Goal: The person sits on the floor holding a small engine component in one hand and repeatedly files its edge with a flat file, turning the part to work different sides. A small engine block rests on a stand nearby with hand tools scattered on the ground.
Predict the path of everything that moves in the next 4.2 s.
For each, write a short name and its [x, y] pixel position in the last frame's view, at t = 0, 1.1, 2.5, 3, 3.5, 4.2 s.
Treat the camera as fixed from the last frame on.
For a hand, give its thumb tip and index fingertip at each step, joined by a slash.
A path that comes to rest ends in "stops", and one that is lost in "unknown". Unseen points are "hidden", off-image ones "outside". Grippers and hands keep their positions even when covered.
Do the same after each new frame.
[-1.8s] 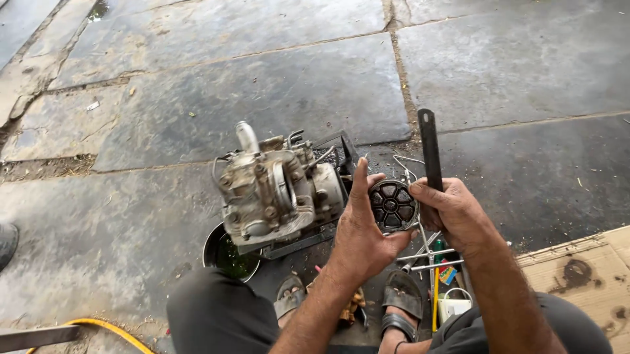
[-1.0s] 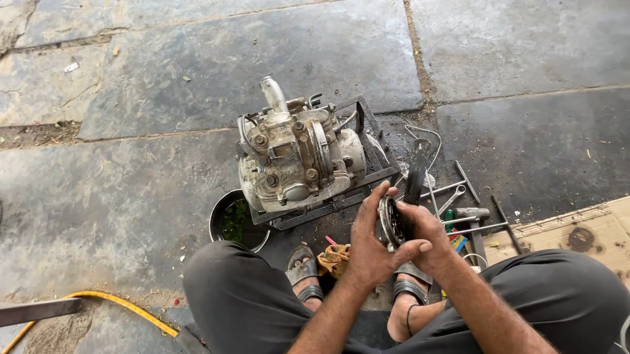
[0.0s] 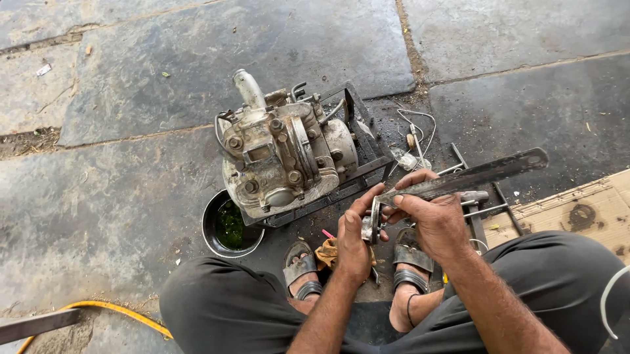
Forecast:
long flat metal file blade: [463, 178] [458, 195] [452, 186] [447, 187] [443, 187] [450, 183]
left hand: [348, 216]/[380, 187] [339, 201]/[374, 197] [345, 192]/[370, 199] [355, 194]/[371, 201] [355, 195]/[367, 205] [358, 197]/[366, 205]
right hand: [399, 198]/[401, 185] [393, 208]/[387, 203] [391, 207]/[391, 190] [384, 204]/[382, 197] [386, 212]/[381, 204] [386, 208]/[382, 204]

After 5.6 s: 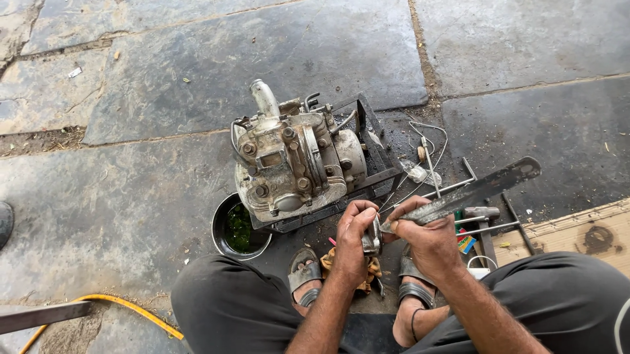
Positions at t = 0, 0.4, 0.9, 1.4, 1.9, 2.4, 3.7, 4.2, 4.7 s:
long flat metal file blade: [461, 197] [460, 200] [459, 200] [455, 196] [457, 198] [445, 196] [455, 188] stops
left hand: [369, 211]/[376, 208] [368, 211]/[375, 208] [369, 212]/[375, 207] [368, 213]/[372, 207] [367, 213]/[371, 208] [365, 211]/[370, 208] [365, 201]/[375, 196] [374, 214]/[382, 206] [355, 210]/[378, 200]
right hand: [397, 224]/[393, 220] [394, 221]/[391, 215] [403, 222]/[400, 214] [400, 223]/[396, 215] [393, 226]/[390, 219] [390, 231]/[387, 223] [387, 209]/[384, 203] [392, 209]/[390, 205] [384, 211]/[381, 209]

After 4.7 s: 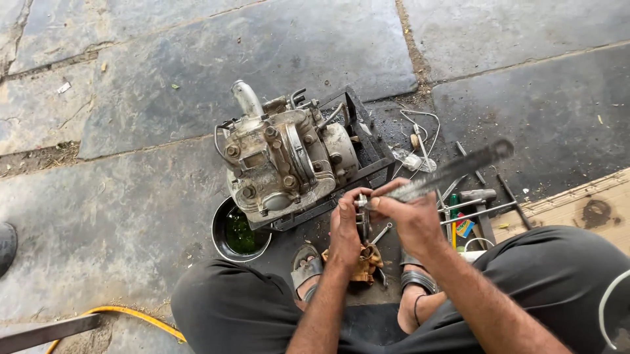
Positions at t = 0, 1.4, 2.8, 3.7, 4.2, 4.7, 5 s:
round metal engine cover: [362, 216] [359, 217] [363, 219] [369, 208] [390, 216] [375, 220] [367, 218]
long flat metal file blade: [440, 176] [449, 192] [445, 201] [461, 197] [476, 201] [481, 178] [470, 183]
left hand: [344, 204]/[369, 192] [331, 193]/[369, 195] [344, 191]/[373, 198] [341, 199]/[352, 192] [364, 204]/[393, 197] [329, 200]/[387, 191] [325, 198]/[377, 188]
right hand: [375, 202]/[372, 201] [374, 211]/[374, 211] [373, 220]/[373, 216] [394, 198]/[390, 191] [401, 189]/[396, 180] [409, 185]/[400, 182] [398, 197]/[392, 198]

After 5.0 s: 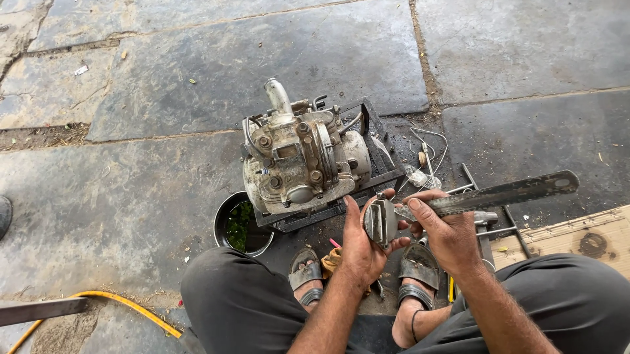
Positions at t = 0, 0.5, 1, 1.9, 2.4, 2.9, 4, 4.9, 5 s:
round metal engine cover: [381, 222] [382, 224] [379, 226] [376, 225] [375, 222] [374, 220] [363, 217] [360, 216] [358, 217]
long flat metal file blade: [486, 197] [464, 198] [459, 200] [476, 202] [458, 204] [460, 206] [455, 233] [454, 240] [450, 244]
left hand: [342, 198]/[392, 194] [368, 199]/[387, 198] [369, 203]/[378, 198] [368, 202]/[375, 195] [366, 200]/[373, 193] [362, 200]/[369, 192] [343, 202]/[347, 192] [334, 205]/[344, 203] [333, 205]/[342, 203]
right hand: [415, 204]/[407, 204] [399, 206]/[394, 203] [395, 206]/[390, 202] [415, 198]/[410, 196] [392, 215]/[389, 212] [394, 215]/[390, 212] [390, 220]/[387, 215] [388, 223]/[386, 218] [382, 232]/[379, 226]

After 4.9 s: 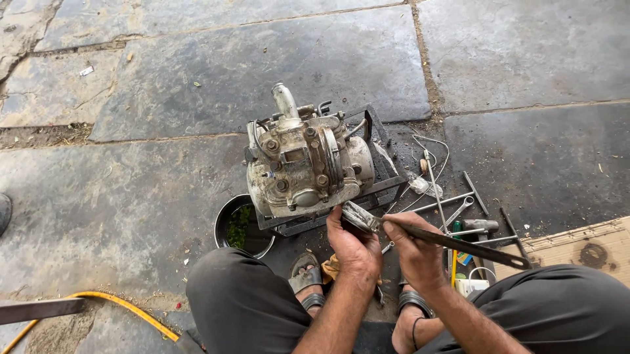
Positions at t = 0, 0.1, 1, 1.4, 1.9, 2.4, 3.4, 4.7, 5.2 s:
round metal engine cover: [359, 218] [357, 219] [360, 217] [362, 218] [360, 218] [363, 220] [376, 227] stops
long flat metal file blade: [453, 243] [449, 246] [465, 219] [452, 212] [453, 214] [454, 215] [455, 209] [448, 197] [458, 201]
left hand: [334, 207]/[344, 205] [333, 207]/[342, 204] [336, 206]/[340, 202] [345, 208]/[343, 202] [342, 208]/[340, 197] [347, 210]/[346, 202] [358, 212]/[359, 205] [364, 209]/[367, 202] [364, 203]/[368, 196]
right hand: [388, 225]/[385, 220] [382, 234]/[379, 228] [399, 218]/[393, 214] [389, 221]/[386, 220] [389, 220]/[386, 217] [389, 217]/[386, 215] [391, 212]/[388, 212] [397, 212]/[396, 209] [391, 216]/[388, 214]

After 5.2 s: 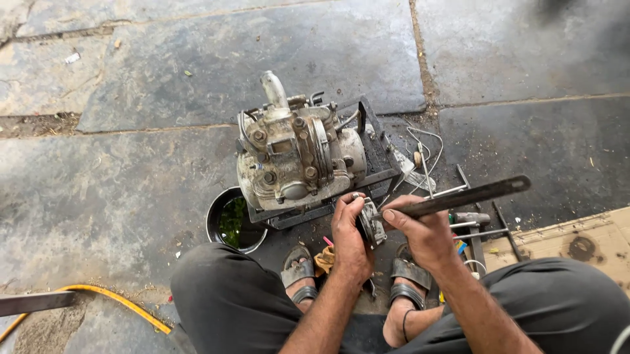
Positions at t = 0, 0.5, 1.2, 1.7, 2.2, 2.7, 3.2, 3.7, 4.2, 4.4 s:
long flat metal file blade: [454, 200] [464, 206] [467, 208] [464, 200] [465, 195] [464, 200] [464, 200] [463, 204] [467, 209] [468, 208]
right hand: [387, 214]/[384, 212] [397, 209]/[394, 205] [403, 206]/[401, 203] stops

